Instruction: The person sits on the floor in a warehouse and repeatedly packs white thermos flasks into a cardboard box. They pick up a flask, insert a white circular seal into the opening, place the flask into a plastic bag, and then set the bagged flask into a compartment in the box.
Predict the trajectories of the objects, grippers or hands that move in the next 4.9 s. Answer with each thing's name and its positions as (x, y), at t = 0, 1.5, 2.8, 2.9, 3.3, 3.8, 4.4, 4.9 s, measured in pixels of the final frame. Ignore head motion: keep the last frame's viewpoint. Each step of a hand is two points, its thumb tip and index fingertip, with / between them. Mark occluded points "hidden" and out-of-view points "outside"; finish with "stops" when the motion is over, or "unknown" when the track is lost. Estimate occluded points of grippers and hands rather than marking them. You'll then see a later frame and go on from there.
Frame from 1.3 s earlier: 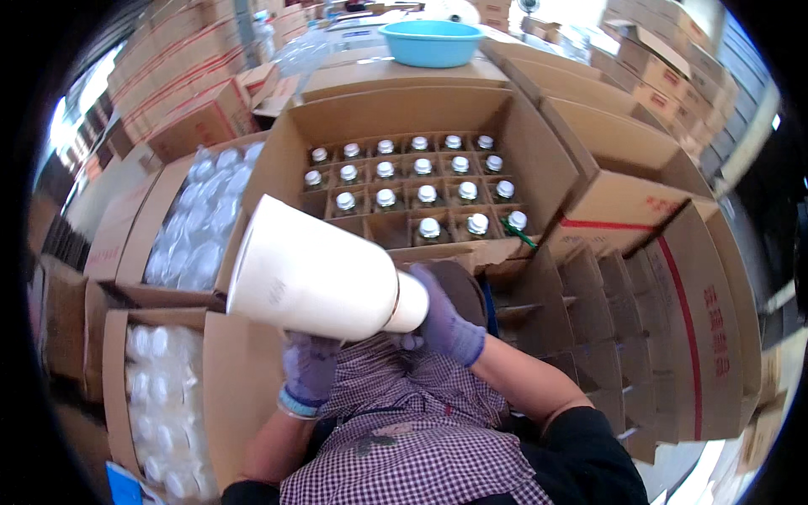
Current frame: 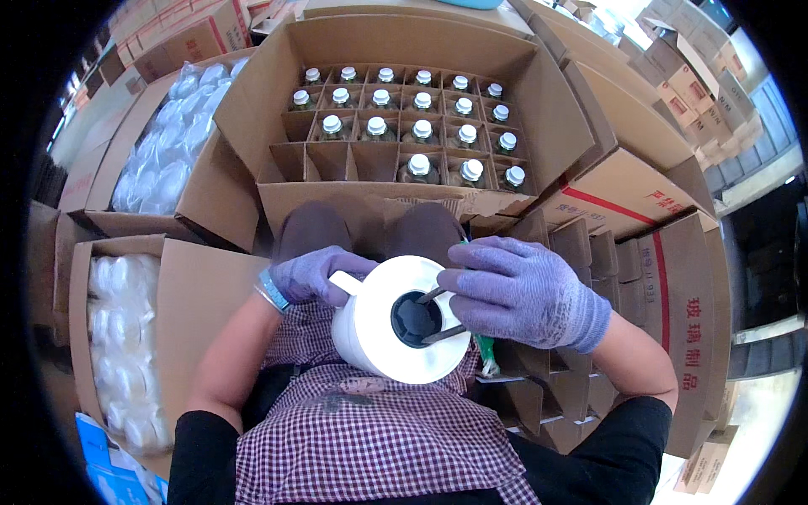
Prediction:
white thermos flask: (391, 321) (374, 268) (363, 262) (345, 269) (365, 278) (365, 278) (356, 264) (464, 248)
green-handled pronged tool: (477, 331) (522, 157) (517, 193) stops
clear plastic bag: hidden hidden (73, 234) (135, 178) (363, 171) (318, 151) (360, 229) (420, 221)
left hand: (350, 311)/(384, 279) (353, 292)/(337, 247) unknown
right hand: (476, 314)/(469, 304) (494, 161)/(503, 159) (408, 182)/(403, 132) (320, 249)/(301, 171) (380, 173)/(372, 140) (372, 155)/(372, 144) (409, 276)/(403, 264) (413, 333)/(464, 283)

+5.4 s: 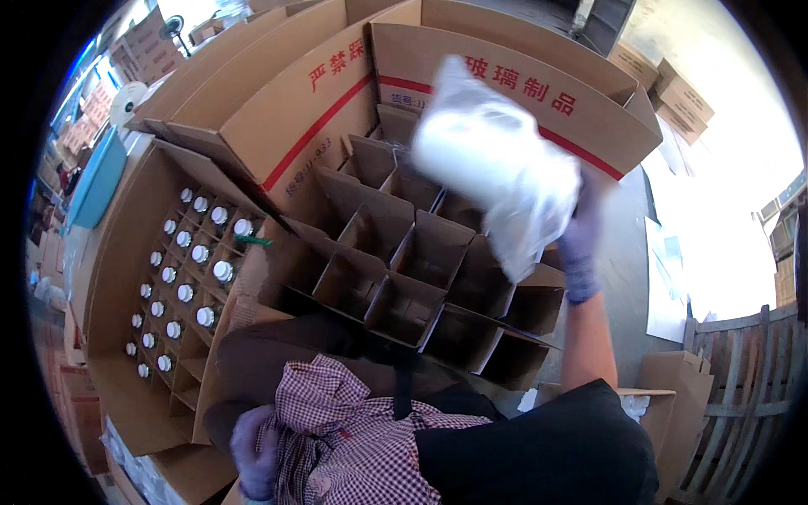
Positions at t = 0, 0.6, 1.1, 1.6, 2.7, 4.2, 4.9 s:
white thermos flask: (492, 158) (521, 182) hidden hidden hidden hidden hidden
clear plastic bag: (499, 170) (519, 180) hidden hidden hidden hidden hidden
white thermos flask: outside outside outside outside (231, 463) (228, 422) (255, 288)
white thermos cup lid: hidden hidden hidden outside (238, 437) (209, 316) (209, 316)
white round thermos base with black center: hidden hidden hidden hidden hidden (179, 438) (183, 388)
left hand: (273, 434)/(268, 415) (209, 445)/(207, 432) outside outside (219, 482)/(219, 478) (171, 435)/(166, 431) (184, 357)/(169, 360)
right hand: (533, 203)/(566, 167) (527, 187)/(542, 173) (380, 198)/(381, 186) (258, 261)/(242, 251) (253, 435)/(205, 432) (249, 405)/(215, 403) (261, 297)/(247, 255)

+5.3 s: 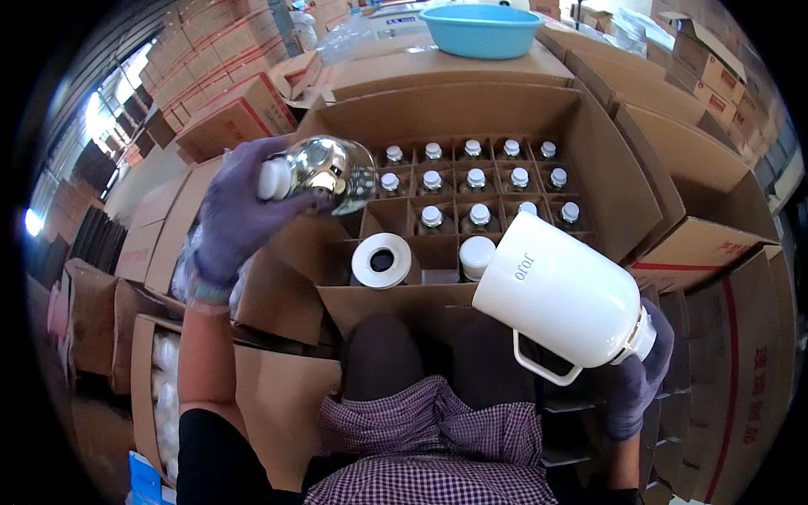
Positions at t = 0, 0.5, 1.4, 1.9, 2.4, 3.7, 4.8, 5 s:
white thermos flask: (562, 293) (444, 411) (384, 467) (375, 467) (362, 459) (328, 348) (350, 342) (364, 356)
white thermos cup lid: (477, 256) (477, 256) (477, 256) (477, 256) (477, 256) (473, 256) (460, 368) (436, 383)
silver glass thermos liner: (322, 175) (370, 458) hidden hidden hidden hidden hidden hidden
left hand: (308, 198)/(287, 140) (371, 440)/(344, 355) (361, 420)/(395, 380) (351, 414)/(383, 378) (347, 411)/(381, 378) (264, 379)/(287, 355) (273, 376)/(274, 347) (316, 373)/(312, 343)
right hand: (632, 359)/(649, 310) (542, 347)/(529, 304) outside/(380, 485) outside/(378, 484) outside/(376, 473) (475, 269)/(473, 234) (454, 428)/(437, 420) (455, 406)/(470, 389)

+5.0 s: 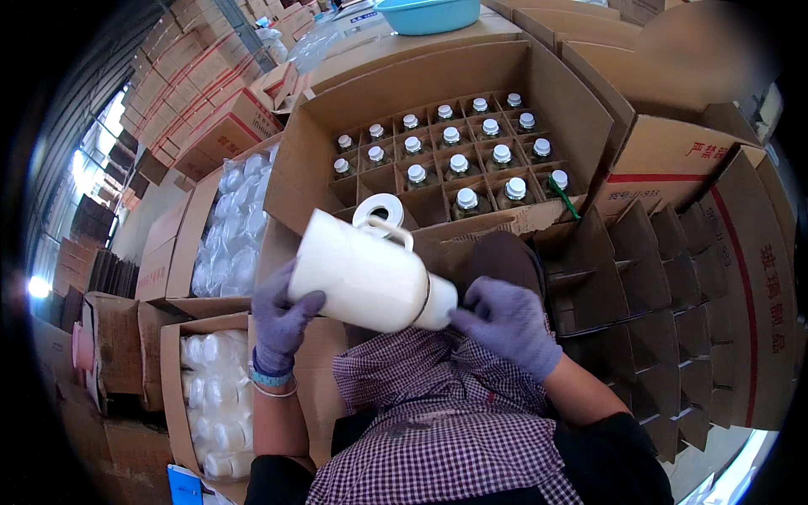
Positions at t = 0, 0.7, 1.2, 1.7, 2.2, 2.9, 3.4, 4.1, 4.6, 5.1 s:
white thermos flask: (364, 275) (418, 296) (431, 331) (431, 331) (431, 331) (431, 331) (431, 331) (419, 320) (429, 308) (448, 368)
white thermos cup lid: (437, 303) (436, 361) (440, 365) (440, 365) (440, 365) (440, 365) (440, 365) (440, 381) (445, 378) hidden
white round thermos base with black center: hidden (383, 214) (371, 239) (372, 261) (358, 255) (376, 252) (395, 219) (401, 259) (408, 242) (429, 274)
left hand: (323, 292)/(319, 275) (399, 240)/(385, 204) (404, 293)/(375, 243) (423, 323)/(385, 256) (376, 295)/(327, 227) (377, 288)/(351, 215) (398, 265)/(391, 227) (383, 294)/(406, 279) (378, 268)/(377, 265) (434, 324)/(447, 304)
right hand: (455, 316)/(469, 303) (454, 287)/(444, 245) (375, 257)/(374, 208) (381, 269)/(378, 245) (371, 297)/(396, 255) (378, 247)/(383, 191) (437, 199)/(434, 182) (431, 261)/(413, 268) (447, 257)/(425, 240) (430, 390)/(395, 345)

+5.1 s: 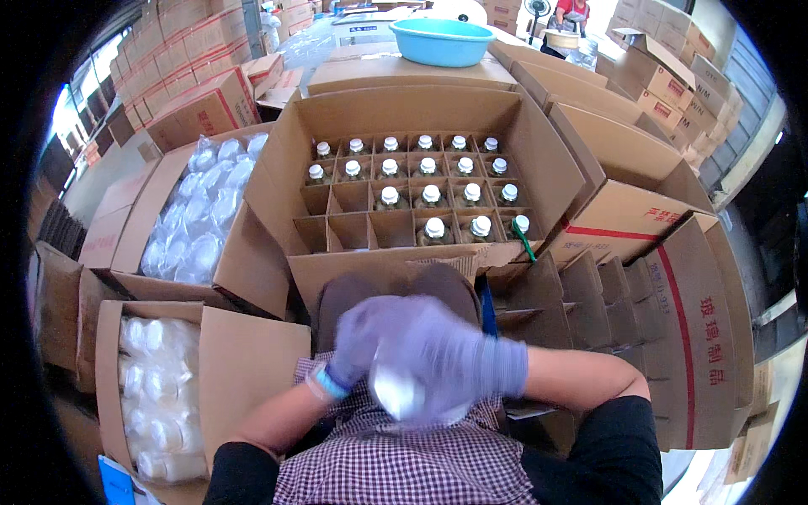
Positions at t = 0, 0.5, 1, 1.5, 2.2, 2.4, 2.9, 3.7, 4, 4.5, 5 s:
green-handled pronged tool: (524, 242) (524, 242) (524, 242) (533, 243) (485, 371) (479, 380) (499, 270) hidden hidden (533, 240) (533, 240)
white thermos flask: (407, 385) (419, 366) (412, 371) (410, 332) (422, 389) (422, 392) (424, 338) (394, 325) stops
white round thermos base with black center: (413, 293) (451, 334) (449, 346) (425, 310) (441, 384) (444, 386) (444, 309) hidden hidden hidden hidden
clear plastic bag: hidden hidden hidden hidden hidden hidden hidden (182, 431) (162, 421) (282, 103) (338, 156)
left hand: (406, 340)/(417, 324) (417, 377)/(402, 321) (403, 379)/(395, 333) (378, 344)/(388, 310) (386, 367)/(431, 342) (390, 373)/(428, 339) (407, 377)/(376, 324) (178, 420)/(152, 422) (140, 408)/(142, 415) (149, 141)/(147, 110) (306, 201)/(281, 156)
right hand: (405, 401)/(374, 356) (436, 372)/(406, 313) (450, 384)/(409, 314) (524, 242)/(535, 239) (497, 403)/(481, 398) (486, 402)/(473, 392) (475, 252)/(484, 264) (546, 242)/(556, 223) (539, 233)/(542, 217) (296, 321)/(296, 238) (367, 172)/(363, 159)

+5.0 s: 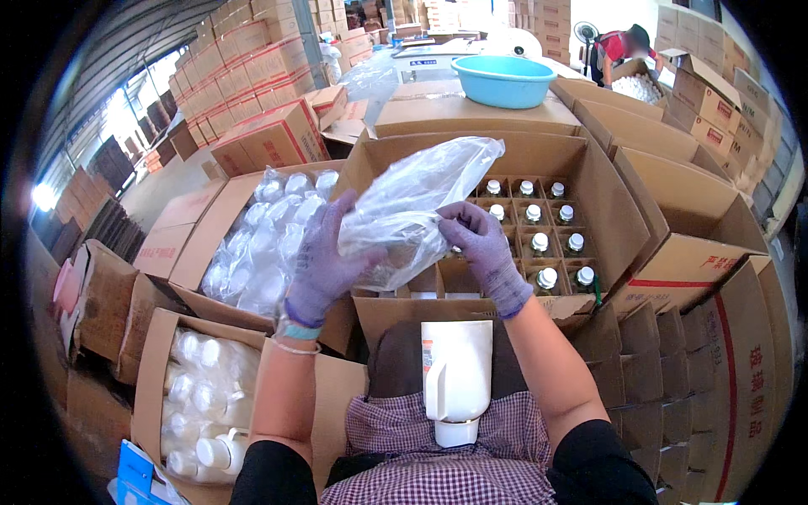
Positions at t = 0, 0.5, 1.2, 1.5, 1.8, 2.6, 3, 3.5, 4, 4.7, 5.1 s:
white thermos flask: (456, 376) (456, 376) (461, 355) (564, 364) (684, 421) (697, 503) hidden hidden hidden hidden hidden
white thermos cup lid: (456, 432) (456, 432) (449, 423) (556, 413) (679, 465) outside hidden hidden hidden hidden hidden
clear plastic bag: (410, 208) (436, 257) (454, 336) (552, 340) (671, 415) (691, 501) hidden hidden hidden hidden hidden
white thermos flask: (223, 453) (223, 453) hidden hidden hidden hidden hidden (227, 456) (289, 464) (444, 384) (366, 341)
white thermos cup lid: (211, 452) (211, 452) hidden hidden hidden hidden hidden (206, 445) (275, 481) (510, 402) (544, 276)
left hand: (378, 252)/(352, 205) (401, 262)/(407, 256) (425, 378)/(422, 364) (534, 399)/(529, 387) (542, 478)/(565, 459) (324, 300)/(331, 292) (214, 333)/(219, 324) (232, 446)/(201, 428) (325, 467)/(284, 399) (362, 348)/(371, 335) (301, 349)/(295, 331)
right hand: (439, 226)/(435, 211) (488, 265)/(491, 242) (467, 453)/(473, 408) (523, 425)/(584, 391) (658, 467)/(698, 456) unknown

